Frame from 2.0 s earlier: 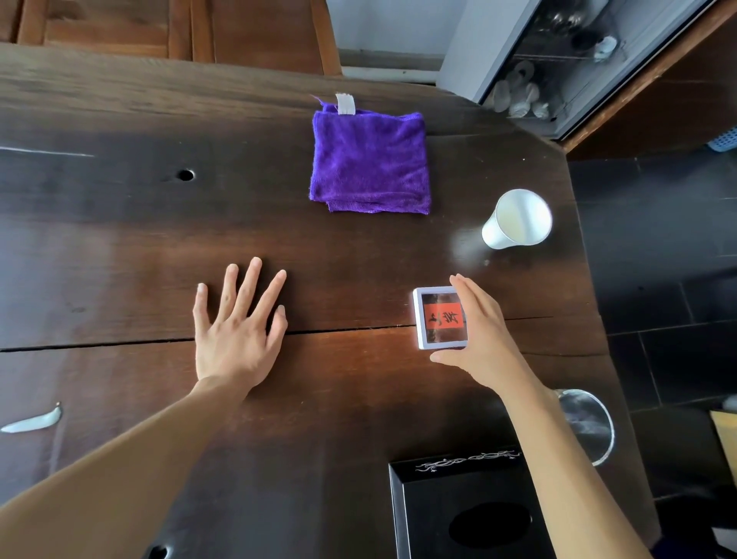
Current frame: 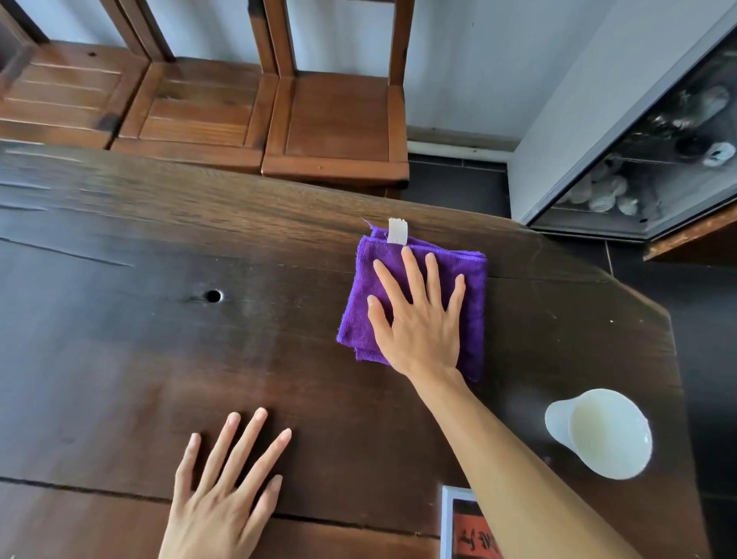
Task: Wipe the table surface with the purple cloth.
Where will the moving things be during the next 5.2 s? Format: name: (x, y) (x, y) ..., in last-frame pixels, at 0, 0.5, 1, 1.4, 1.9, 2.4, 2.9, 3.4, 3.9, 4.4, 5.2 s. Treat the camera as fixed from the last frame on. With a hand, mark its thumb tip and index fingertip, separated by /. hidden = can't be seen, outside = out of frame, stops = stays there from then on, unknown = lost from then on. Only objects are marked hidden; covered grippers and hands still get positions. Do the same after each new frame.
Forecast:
purple cloth: (415, 304) hidden hidden hidden (414, 305) (411, 298) (380, 244) (361, 354) (317, 526) outside outside

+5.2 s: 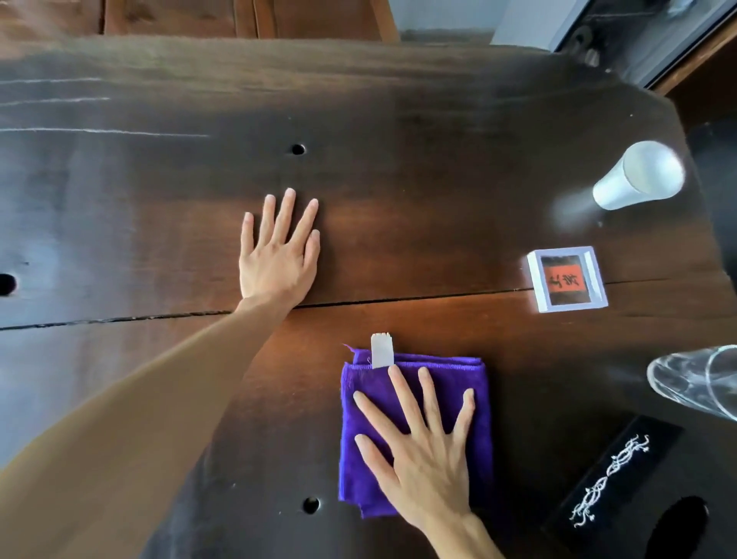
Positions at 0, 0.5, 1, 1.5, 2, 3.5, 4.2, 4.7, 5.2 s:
purple cloth: (416, 435) (402, 214) (369, 80) (361, 92) (384, 188) hidden (300, 168) (281, 74) (274, 130)
left hand: (310, 231)/(309, 198) (309, 233)/(307, 200) (309, 237)/(309, 204) (309, 236)/(309, 203) (293, 227)/(295, 203) unknown
right hand: (361, 437)/(362, 386) (360, 208)/(357, 176) (326, 75)/(326, 50) (317, 90)/(321, 62) (341, 193)/(346, 161) unknown

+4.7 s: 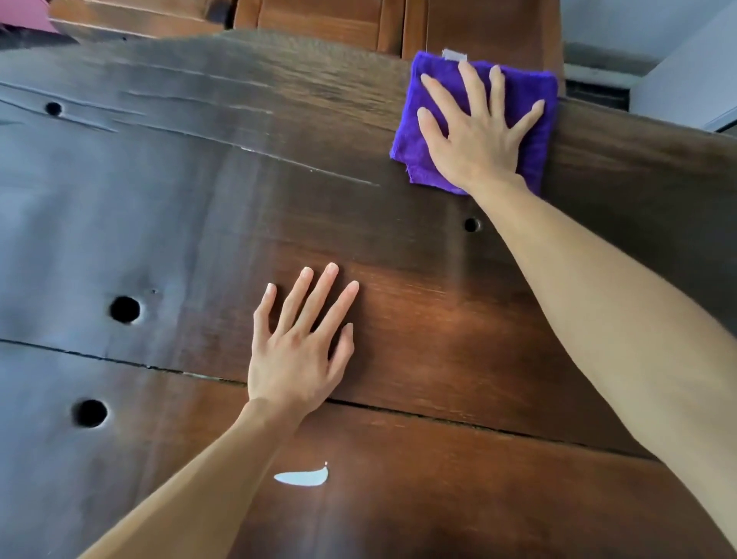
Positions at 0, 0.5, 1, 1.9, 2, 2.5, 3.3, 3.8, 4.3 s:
purple cloth: (476, 126) (452, 196) (388, 357) outside outside outside outside outside outside
left hand: (341, 325)/(347, 282) (342, 325)/(345, 284) (219, 346)/(223, 302) (220, 363)/(223, 312) (221, 363)/(225, 312) (217, 358)/(224, 309) (30, 474)/(38, 416) (30, 470)/(36, 412) (39, 465)/(43, 412)
right hand: (426, 112)/(431, 78) (400, 189)/(416, 149) (328, 347)/(351, 300) outside outside outside outside outside outside/(139, 504)

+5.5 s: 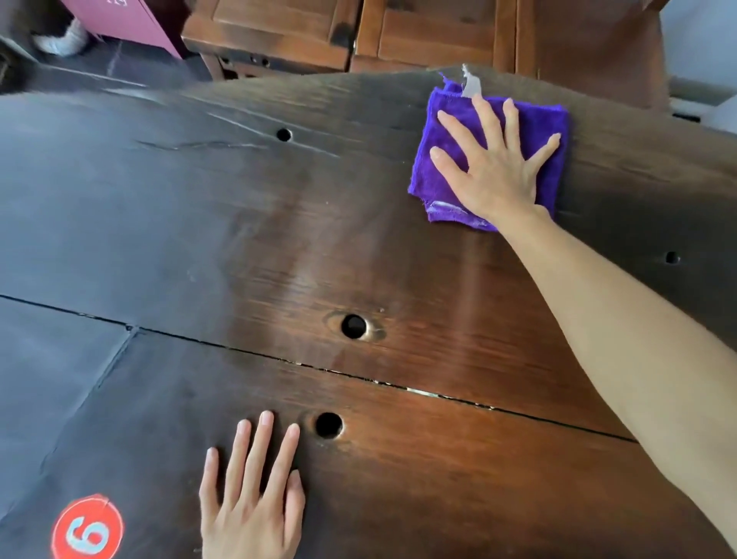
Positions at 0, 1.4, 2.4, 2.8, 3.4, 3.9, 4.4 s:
purple cloth: (489, 159) (400, 311) outside outside (281, 399) (330, 194) (356, 120)
left hand: (284, 472)/(285, 422) (290, 476)/(288, 422) (127, 431)/(139, 389) (91, 388)/(92, 339) (92, 384)/(97, 338) (96, 385)/(98, 342) (99, 382)/(101, 337)
right hand: (439, 148)/(447, 114) (348, 309)/(357, 261) outside outside (225, 394)/(232, 348) (279, 183)/(290, 150) (300, 90)/(316, 60)

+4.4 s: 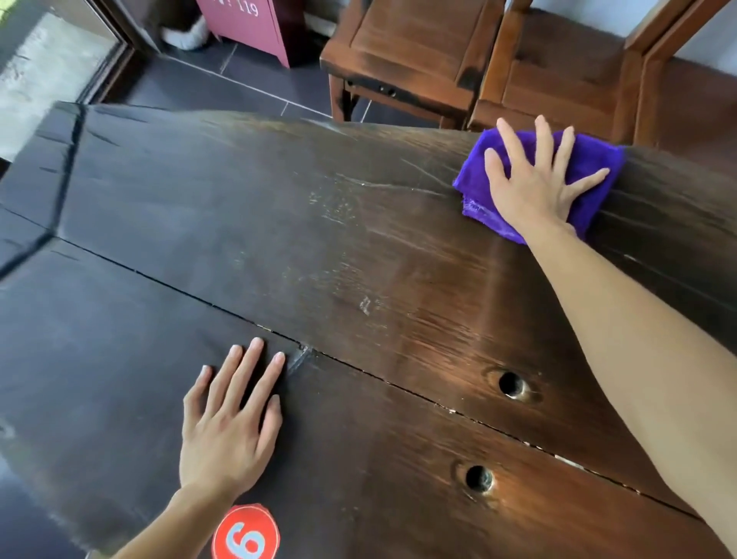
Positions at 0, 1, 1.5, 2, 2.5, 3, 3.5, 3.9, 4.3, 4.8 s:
purple cloth: (538, 186) (339, 540) outside outside (45, 396) outside (157, 445) (370, 532) (293, 428) (113, 265)
left hand: (269, 396)/(270, 351) (267, 402)/(274, 358) (166, 466)/(180, 421) outside/(13, 480) outside outside outside (63, 437)/(59, 387) (96, 399)/(79, 356) (110, 396)/(93, 358)
right hand: (493, 151)/(507, 123) (288, 555)/(285, 493) outside outside outside outside (112, 481)/(90, 445) (333, 546)/(316, 494) (251, 430)/(242, 393) (63, 283)/(46, 258)

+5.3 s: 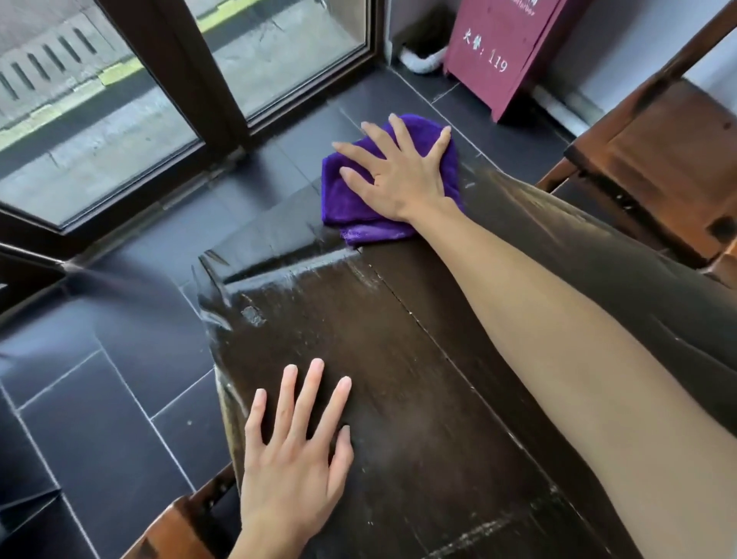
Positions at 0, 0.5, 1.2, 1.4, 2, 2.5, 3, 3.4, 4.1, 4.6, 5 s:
purple cloth: (390, 180) (618, 305) (538, 545) outside (494, 353) (501, 205) (576, 312) (653, 429) outside outside outside
left hand: (337, 432)/(335, 379) (340, 433)/(336, 380) (342, 434)/(340, 378) (343, 435)/(339, 378) (339, 432)/(336, 379) (341, 433)/(336, 379) (339, 432)/(336, 378) (343, 432)/(340, 377) (342, 436)/(336, 379) (374, 463)/(372, 408) (603, 541)/(614, 503)
right hand: (346, 168)/(339, 146) (582, 290)/(585, 256) (492, 528)/(497, 472) outside (448, 332)/(452, 293) (468, 170)/(477, 146) (533, 308)/(537, 266) (603, 398)/(630, 362) outside outside outside/(623, 528)

